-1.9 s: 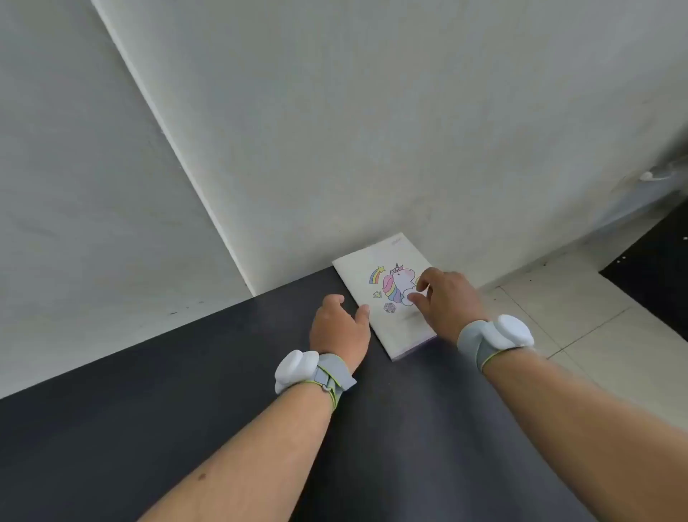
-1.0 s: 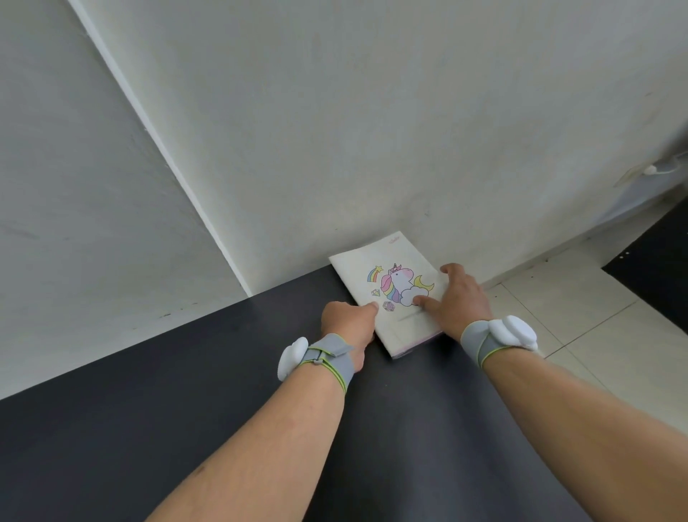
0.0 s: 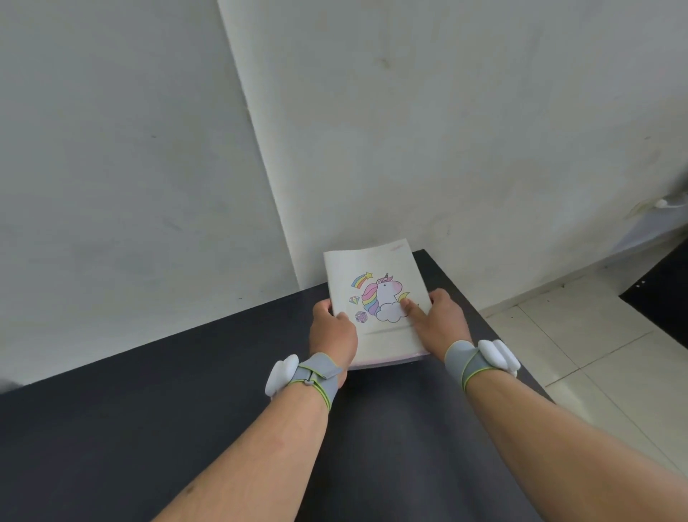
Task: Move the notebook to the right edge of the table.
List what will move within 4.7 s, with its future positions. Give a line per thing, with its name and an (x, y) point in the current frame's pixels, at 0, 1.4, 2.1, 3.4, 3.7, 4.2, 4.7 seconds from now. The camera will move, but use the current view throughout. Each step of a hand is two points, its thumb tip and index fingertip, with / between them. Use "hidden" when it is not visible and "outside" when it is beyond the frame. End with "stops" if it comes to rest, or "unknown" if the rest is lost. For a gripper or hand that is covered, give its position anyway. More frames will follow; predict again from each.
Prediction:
white unicorn notebook: (377, 302) (120, 442) (157, 487) outside outside outside outside
left hand: (336, 313)/(336, 300) (49, 465)/(54, 475) (102, 504)/(94, 518) outside outside outside outside
right hand: (404, 298)/(423, 303) (159, 417)/(193, 428) (189, 461)/(226, 466) outside outside outside outside

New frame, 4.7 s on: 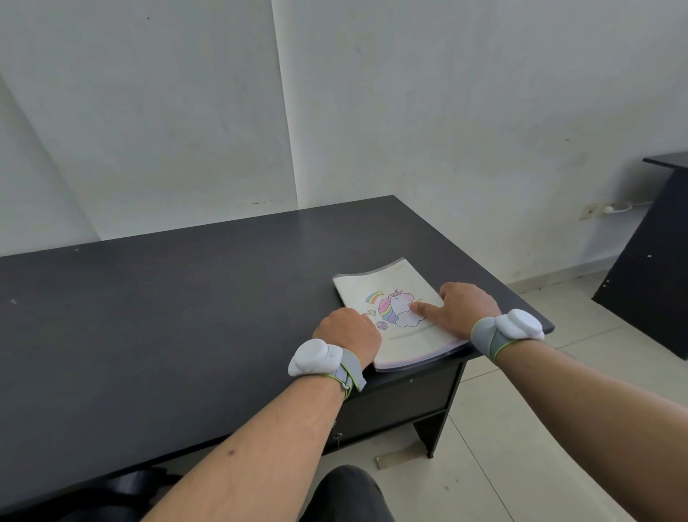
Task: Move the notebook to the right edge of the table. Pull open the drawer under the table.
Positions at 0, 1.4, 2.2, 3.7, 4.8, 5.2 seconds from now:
black desk drawer: (396, 399) (396, 399) (398, 397) (425, 401) (442, 441) (442, 441)
bunch of black keys: (337, 436) (337, 436) (410, 378) (442, 422) outside outside
left hand: (361, 312)/(353, 329) (387, 341)/(351, 352) (374, 337)/(340, 337) (370, 348)/(330, 342) (369, 347)/(330, 341) (363, 341)/(329, 338)
right hand: (412, 301)/(447, 309) (444, 400)/(468, 395) (402, 382)/(416, 373) (432, 431)/(442, 441) outside outside

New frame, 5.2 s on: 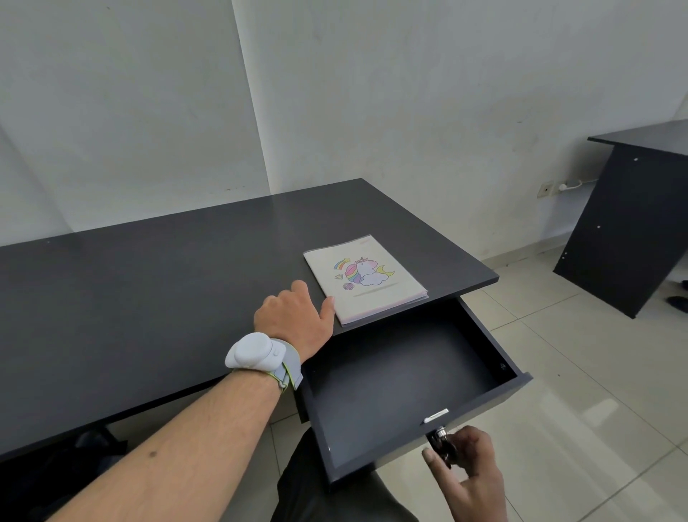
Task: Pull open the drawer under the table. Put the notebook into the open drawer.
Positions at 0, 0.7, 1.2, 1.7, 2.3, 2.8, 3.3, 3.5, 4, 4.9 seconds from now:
white unicorn notebook: (363, 276) (363, 276) (360, 274) (361, 276) (359, 281) (367, 288) (389, 306) (406, 325) (447, 380) (425, 393)
left hand: (330, 294)/(300, 295) (348, 276)/(315, 276) (351, 267)/(317, 270) (345, 266)/(317, 272) (334, 282)/(333, 279) (327, 284)/(325, 282) (340, 297)/(339, 297) (354, 311)/(352, 313) (393, 358)/(381, 365) (379, 374)/(360, 383)
right hand: (424, 459)/(451, 446) (410, 297)/(428, 279) (383, 259)/(398, 246) (375, 259)/(391, 246) (371, 268)/(393, 246) (378, 266)/(402, 266) (400, 272)/(427, 281) (416, 285)/(440, 289) (449, 326)/(477, 328) (426, 347)/(453, 346)

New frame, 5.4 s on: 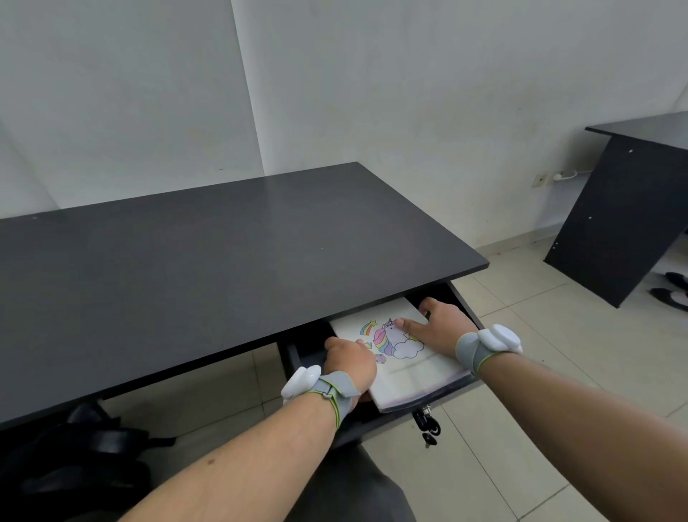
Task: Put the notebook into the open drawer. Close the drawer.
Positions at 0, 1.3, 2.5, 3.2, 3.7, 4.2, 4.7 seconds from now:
white unicorn notebook: (394, 351) (387, 364) (390, 354) (390, 354) hidden hidden hidden
black desk drawer: (382, 364) (382, 364) (402, 360) (397, 335) (381, 323) (362, 330) (360, 330)
left hand: (355, 343)/(339, 350) (373, 347)/(351, 342) (352, 305)/(336, 294) (343, 297)/(329, 292) (340, 292)/(327, 287) stops
right hand: (396, 318)/(421, 309) (391, 343)/(424, 318) (383, 471)/(401, 412) (367, 416)/(385, 358) (349, 362)/(367, 308) (336, 340)/(355, 312) (338, 338)/(353, 312)

